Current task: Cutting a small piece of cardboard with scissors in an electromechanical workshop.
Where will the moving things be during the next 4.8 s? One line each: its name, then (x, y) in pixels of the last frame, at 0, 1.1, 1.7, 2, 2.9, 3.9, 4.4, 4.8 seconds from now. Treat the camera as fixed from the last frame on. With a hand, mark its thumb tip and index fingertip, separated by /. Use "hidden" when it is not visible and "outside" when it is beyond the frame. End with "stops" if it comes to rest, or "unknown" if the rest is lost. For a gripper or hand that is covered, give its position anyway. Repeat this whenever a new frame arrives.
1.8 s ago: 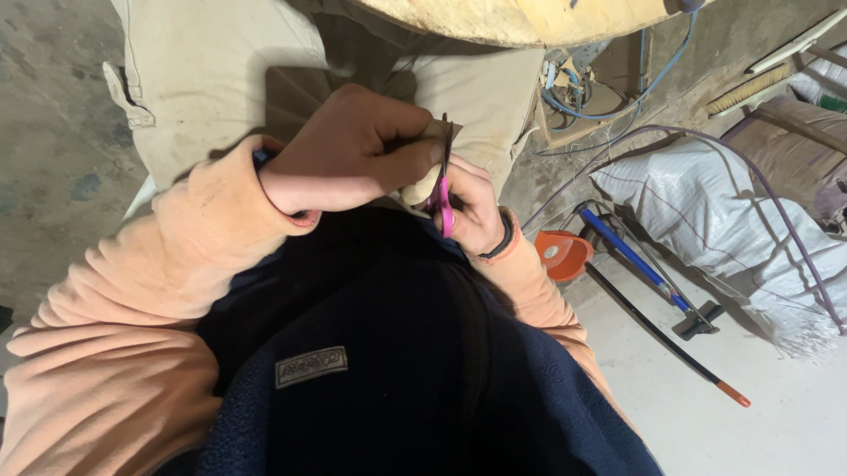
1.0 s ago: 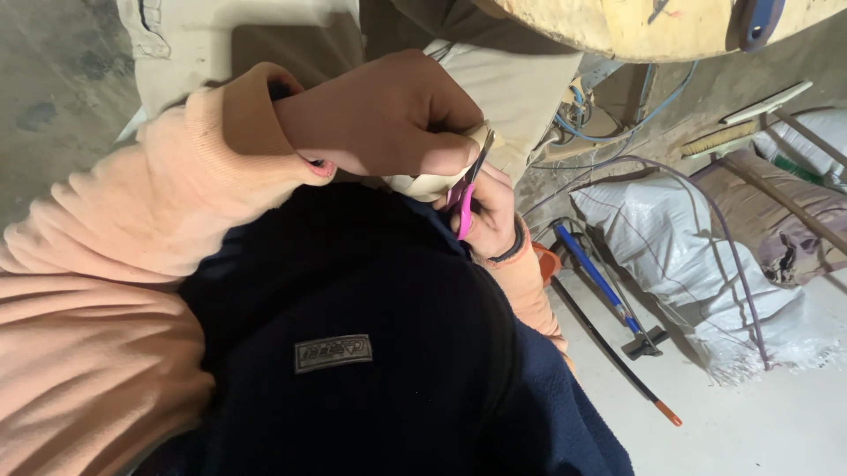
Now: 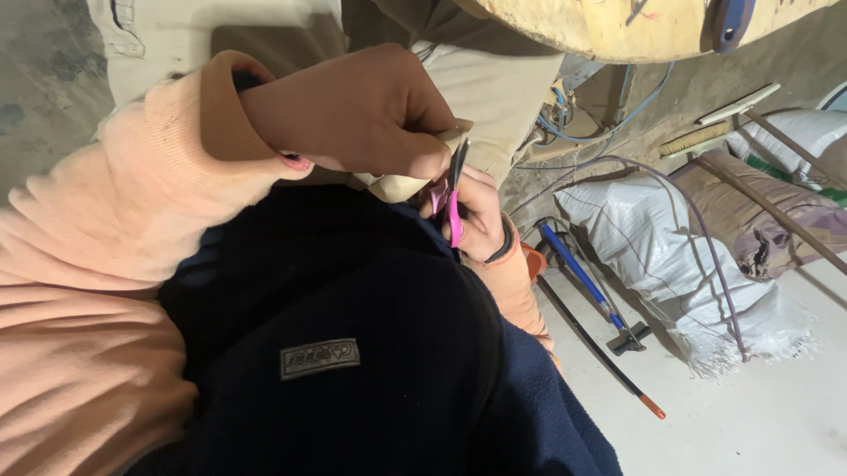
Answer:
pink-handled scissors: (451, 193) (503, 200) (551, 154) (524, 117) (577, 169) (531, 174) (537, 179) (539, 181)
curved cardboard strip: (421, 172) (487, 185) (567, 140) (524, 99) (544, 136) (598, 157) stops
left hand: (438, 164)/(399, 183) (516, 179)/(480, 184) (588, 143)/(569, 145) (557, 97)/(539, 100) (552, 152)/(567, 145) (602, 166)/(606, 163) (598, 169)/(595, 168) (598, 173)/(595, 168)
right hand: (449, 233)/(431, 208) (499, 232)/(468, 179) (534, 175)/(521, 172) (504, 132)/(497, 136) (545, 156)/(583, 136) (509, 198)/(519, 175) (523, 204)/(514, 170) (522, 207)/(515, 178)

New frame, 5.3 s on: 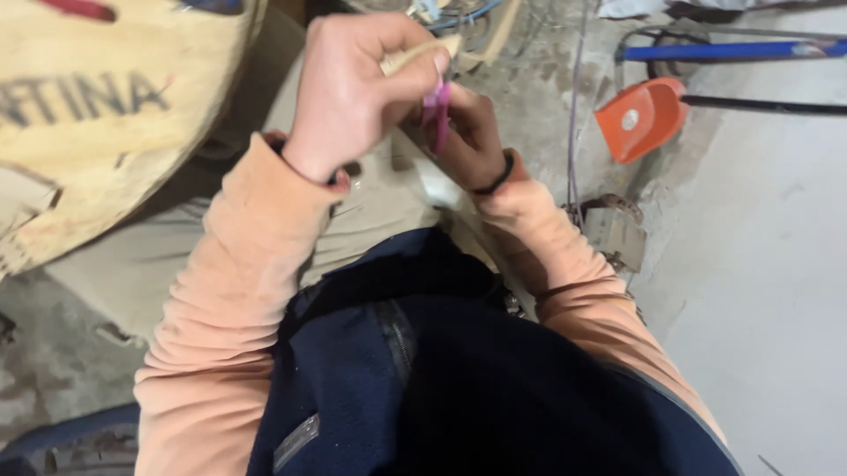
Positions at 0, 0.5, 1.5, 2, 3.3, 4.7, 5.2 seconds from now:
pink-handled scissors: (439, 95) (475, 69) (406, 131) (409, 138) (404, 133) (448, 47) (454, 38)
curved cardboard strip: (423, 54) (408, 103) (379, 57) (384, 62) (380, 60) outside outside
left hand: (444, 53)/(442, 62) (406, 119)/(399, 99) (380, 101)/(373, 94) (382, 108)/(381, 100) (382, 105)/(379, 99) outside (443, 3)/(439, 18)
right hand: (423, 131)/(417, 121) (442, 107)/(443, 93) (399, 165)/(386, 142) (406, 180)/(398, 156) (398, 168)/(361, 128) (443, 99)/(416, 95) (446, 84)/(430, 78)

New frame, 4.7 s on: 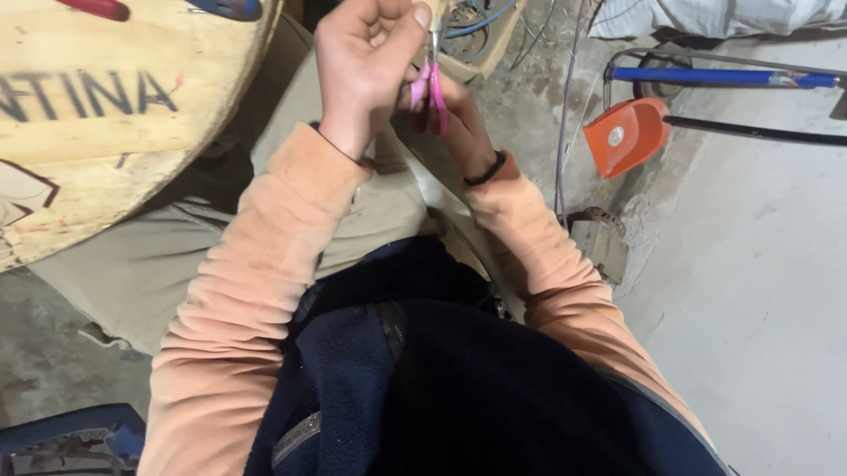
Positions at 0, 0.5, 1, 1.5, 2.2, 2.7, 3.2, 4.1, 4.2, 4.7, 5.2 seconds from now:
pink-handled scissors: (433, 69) (440, 58) (474, 20) (441, 133) (440, 124) (437, 126) (442, 119) stops
curved cardboard strip: (431, 11) (433, 12) (415, 27) (424, 75) (436, 78) (438, 77) (436, 73) (427, 73) (426, 72) (423, 71) (419, 73)
left hand: (420, 11)/(421, 19) (428, 28)/(424, 41) (411, 50)/(409, 54) (416, 117)/(408, 126) (415, 108)/(416, 108) (417, 106)/(415, 112) (419, 106)/(413, 114) (419, 109)/(410, 126) (421, 109)/(409, 125) (424, 112)/(414, 133) (424, 112)/(413, 137)
right hand: (428, 120)/(402, 114) (432, 103)/(416, 96) (474, 44)/(446, 58) (449, 184)/(432, 160) (436, 173)/(432, 151) (439, 183)/(432, 151) (433, 166)/(435, 153) (433, 160)/(427, 151) stops

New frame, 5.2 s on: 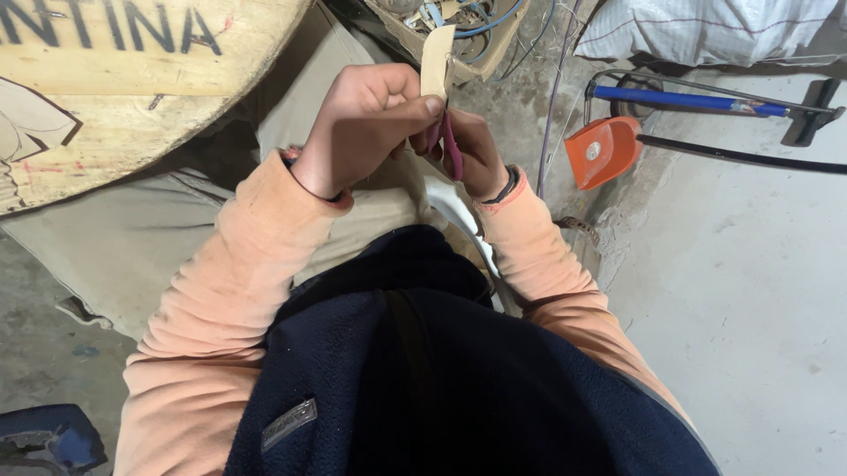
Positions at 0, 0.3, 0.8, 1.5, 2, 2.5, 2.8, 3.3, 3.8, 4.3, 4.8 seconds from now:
pink-handled scissors: (445, 112) (445, 112) (448, 118) (443, 127) (439, 130) (435, 130) (444, 132) (438, 133) (438, 135) stops
curved cardboard strip: (434, 63) (434, 61) (435, 65) (427, 67) (427, 68) (425, 76) (433, 84) (430, 84) (432, 86) stops
left hand: (436, 102)/(423, 125) (435, 102)/(423, 125) (439, 104)/(429, 132) (441, 106)/(433, 134) (439, 106)/(431, 134) (425, 81)/(416, 106) (430, 89)/(412, 120) (427, 86)/(412, 121) (430, 87)/(418, 123) stops
right hand: (435, 151)/(431, 146) (435, 153)/(430, 146) (440, 153)/(432, 148) (436, 150)/(426, 146) (432, 150)/(426, 148) (431, 157)/(415, 136) (434, 150)/(430, 146) (431, 151)/(419, 142) stops

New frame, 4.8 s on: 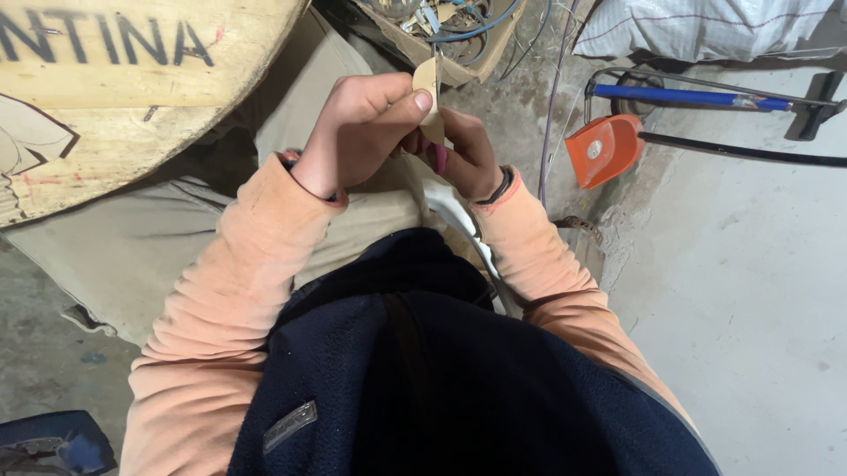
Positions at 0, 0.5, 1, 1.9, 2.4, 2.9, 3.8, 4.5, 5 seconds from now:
pink-handled scissors: (438, 143) (455, 74) (481, 12) (365, 160) (359, 168) (369, 157) (368, 144) (313, 206) (292, 216)
curved cardboard strip: (429, 95) (444, 87) (410, 96) outside outside outside outside outside hidden
rectangular cardboard piece with pencil lines: hidden hidden hidden hidden outside outside (287, 177) (179, 183) (181, 168)
left hand: (426, 98)/(414, 132) (436, 84)/(439, 113) (413, 106)/(385, 128) (27, 154)/(4, 193) outside outside (291, 216)/(235, 141) (209, 204)/(195, 209) (205, 191)/(212, 187)
right hand: (429, 154)/(417, 144) (441, 127)/(427, 115) (481, 17)/(464, 21) (366, 190)/(368, 197) (365, 196)/(376, 207) (376, 184)/(371, 191) (320, 169)/(315, 84) (306, 227)/(310, 216) (306, 268)/(298, 232)

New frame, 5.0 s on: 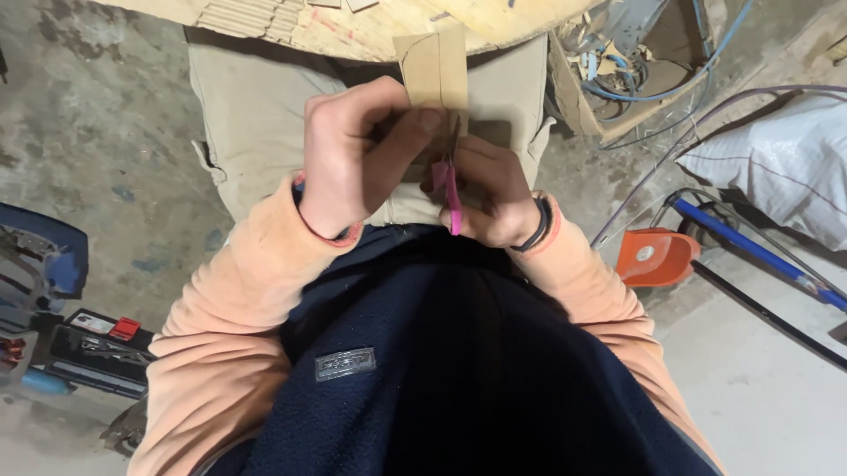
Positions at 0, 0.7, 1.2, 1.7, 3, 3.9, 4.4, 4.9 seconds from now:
rectangular cardboard piece with pencil lines: (435, 79) (442, 82) (443, 82) (439, 86) (434, 105) (417, 113) stops
left hand: (434, 109)/(438, 109) (439, 112)/(414, 140) (439, 114)/(416, 143) (436, 119)/(421, 140) (416, 140)/(403, 141) (398, 154)/(379, 150) (395, 155)/(387, 152) (396, 155)/(389, 152)
right hand: (439, 219)/(439, 186) (447, 207)/(444, 185) (445, 200)/(445, 184) (444, 192)/(442, 189) (451, 217)/(446, 193) (457, 221)/(452, 202) stops

